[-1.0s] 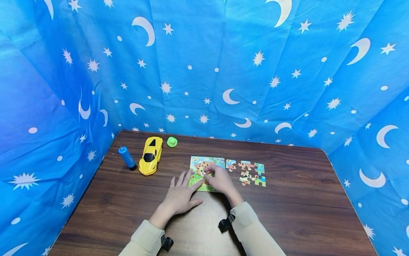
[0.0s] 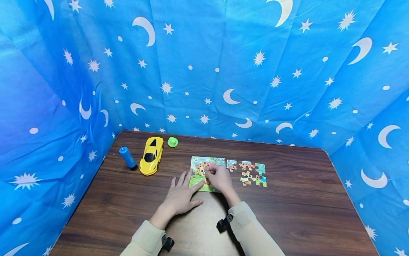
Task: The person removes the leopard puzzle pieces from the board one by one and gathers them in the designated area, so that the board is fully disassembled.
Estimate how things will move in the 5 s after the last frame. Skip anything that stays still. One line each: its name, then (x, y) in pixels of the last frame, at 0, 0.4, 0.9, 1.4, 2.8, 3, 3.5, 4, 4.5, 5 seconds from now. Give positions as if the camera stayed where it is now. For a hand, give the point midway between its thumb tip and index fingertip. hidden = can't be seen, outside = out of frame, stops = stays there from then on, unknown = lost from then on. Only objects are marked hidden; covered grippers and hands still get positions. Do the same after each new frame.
puzzle piece with leopard cheek: (199, 172) (200, 171) (200, 171) (201, 170) (233, 174) stops
right hand: (208, 171) (208, 172) (208, 171) (208, 172) (243, 175) (243, 177) (243, 175) (230, 182) (223, 185) (223, 185)

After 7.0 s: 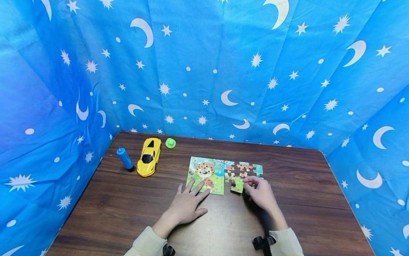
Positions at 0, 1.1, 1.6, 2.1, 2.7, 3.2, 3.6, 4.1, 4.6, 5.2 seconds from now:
green corner puzzle piece with leopard tail: (237, 186) (258, 194) stops
puzzle piece with leopard body: (207, 186) (207, 186) (207, 186) (207, 186) (207, 186) (206, 186) (206, 185) (206, 185) (206, 185) (220, 186)
right hand: (246, 183) (266, 192) (267, 190) (255, 186) (224, 184) (212, 187) (211, 185) (212, 185) (214, 181) (230, 182)

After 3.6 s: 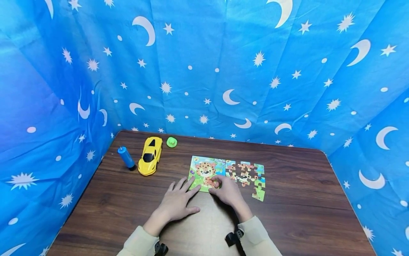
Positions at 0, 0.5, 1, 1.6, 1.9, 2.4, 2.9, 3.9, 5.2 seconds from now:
puzzle piece with leopard body: (207, 185) (207, 185) (207, 185) (221, 186) (236, 186) (243, 189) stops
right hand: (212, 184) (213, 184) (215, 181) (231, 181) (246, 184) (253, 188) (253, 188) (242, 185) (203, 182)

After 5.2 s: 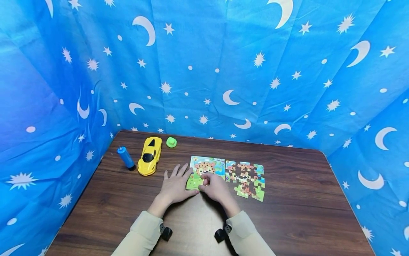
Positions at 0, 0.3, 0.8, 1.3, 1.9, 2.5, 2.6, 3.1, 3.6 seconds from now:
green grass corner puzzle piece: (194, 183) (194, 183) (194, 182) (199, 180) (225, 183) (231, 189) stops
right hand: (203, 182) (202, 183) (203, 179) (207, 177) (232, 179) (239, 186) (238, 186) (241, 185) (247, 183)

